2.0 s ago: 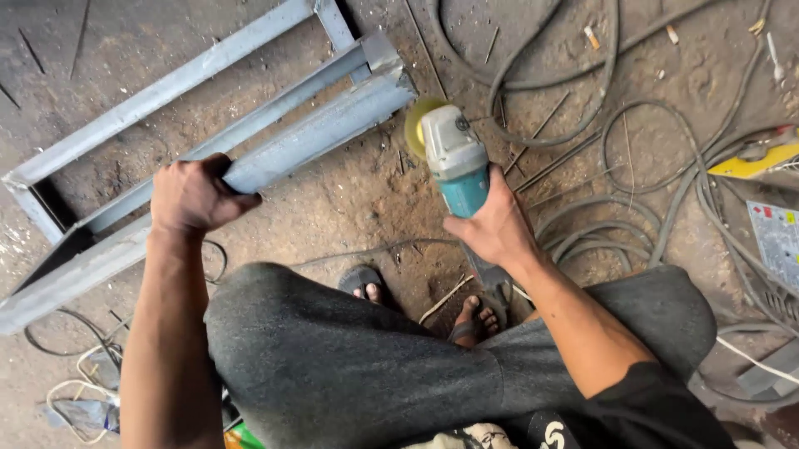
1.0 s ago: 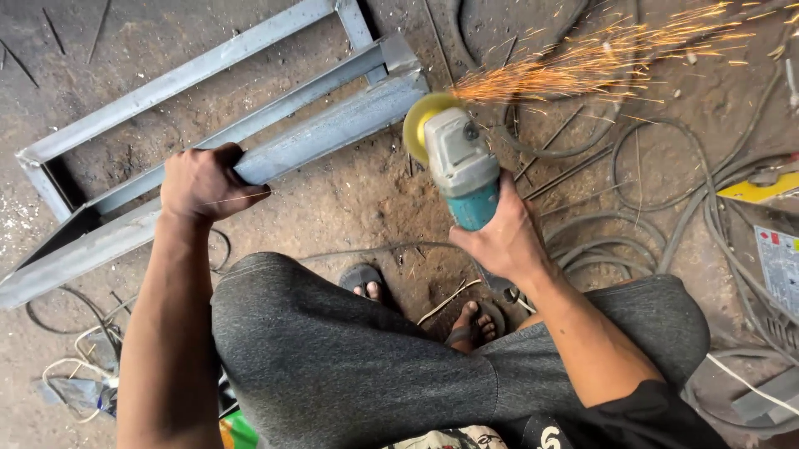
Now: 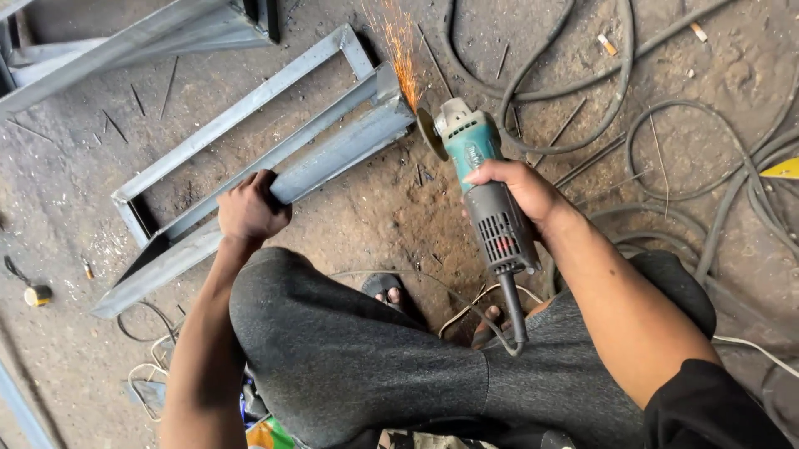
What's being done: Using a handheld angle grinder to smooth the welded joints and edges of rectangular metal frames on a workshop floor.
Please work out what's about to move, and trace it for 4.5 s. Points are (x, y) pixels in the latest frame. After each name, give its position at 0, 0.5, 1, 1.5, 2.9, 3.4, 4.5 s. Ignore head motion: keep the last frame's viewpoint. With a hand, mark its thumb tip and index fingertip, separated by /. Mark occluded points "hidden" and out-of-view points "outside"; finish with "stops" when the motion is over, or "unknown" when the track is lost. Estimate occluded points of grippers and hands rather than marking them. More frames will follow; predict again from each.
teal and grey angle grinder: (483, 185) (473, 178) (472, 170) (474, 163) (471, 149) (472, 153) (475, 156)
right hand: (467, 175)/(470, 182) (458, 172)/(463, 176) (447, 174)/(457, 172) (452, 171)/(460, 166) (448, 157)/(456, 147) (447, 160)/(457, 148) (452, 164)/(459, 153)

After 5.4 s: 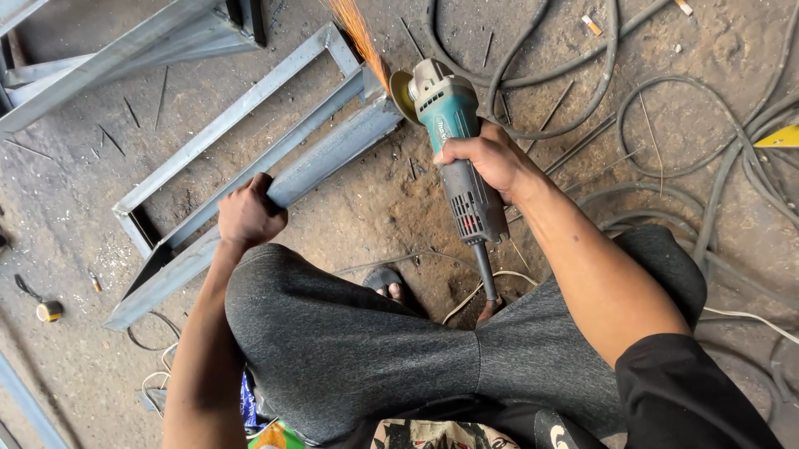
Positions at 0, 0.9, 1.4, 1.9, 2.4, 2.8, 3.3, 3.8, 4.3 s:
rectangular steel frame: (256, 200) (255, 202) (257, 202) (257, 200) (267, 198) (271, 196) (270, 198) (271, 196) (273, 192)
left hand: (285, 216)/(268, 191) (283, 213)/(268, 190) (283, 214)/(268, 190) (284, 213)/(269, 189) (289, 212)/(275, 188) (292, 215)/(280, 191) stops

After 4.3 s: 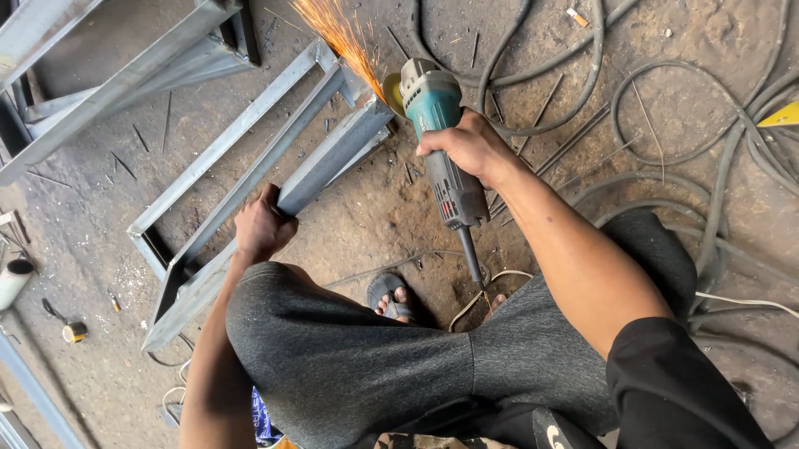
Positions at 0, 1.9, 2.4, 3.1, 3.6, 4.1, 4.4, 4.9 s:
teal and grey angle grinder: (443, 142) hidden hidden (434, 105) (401, 148) (381, 155) (392, 145) (448, 96)
rectangular steel frame: (270, 207) hidden (220, 235) (225, 210) (211, 240) (210, 244) (215, 244) (262, 242)

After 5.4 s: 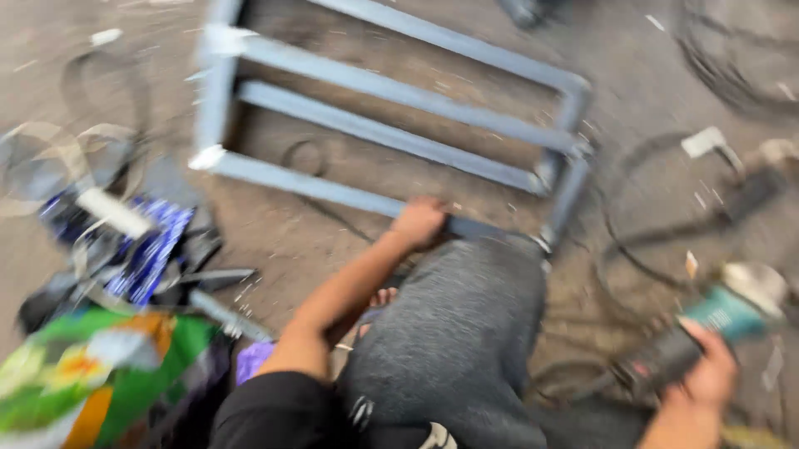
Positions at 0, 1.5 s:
teal and grey angle grinder: (699, 331) (714, 351)
rectangular steel frame: (387, 143) (383, 169)
left hand: (455, 236)/(440, 218) (384, 158)/(380, 160)
right hand: (693, 332)/(687, 317) (706, 355)/(706, 336)

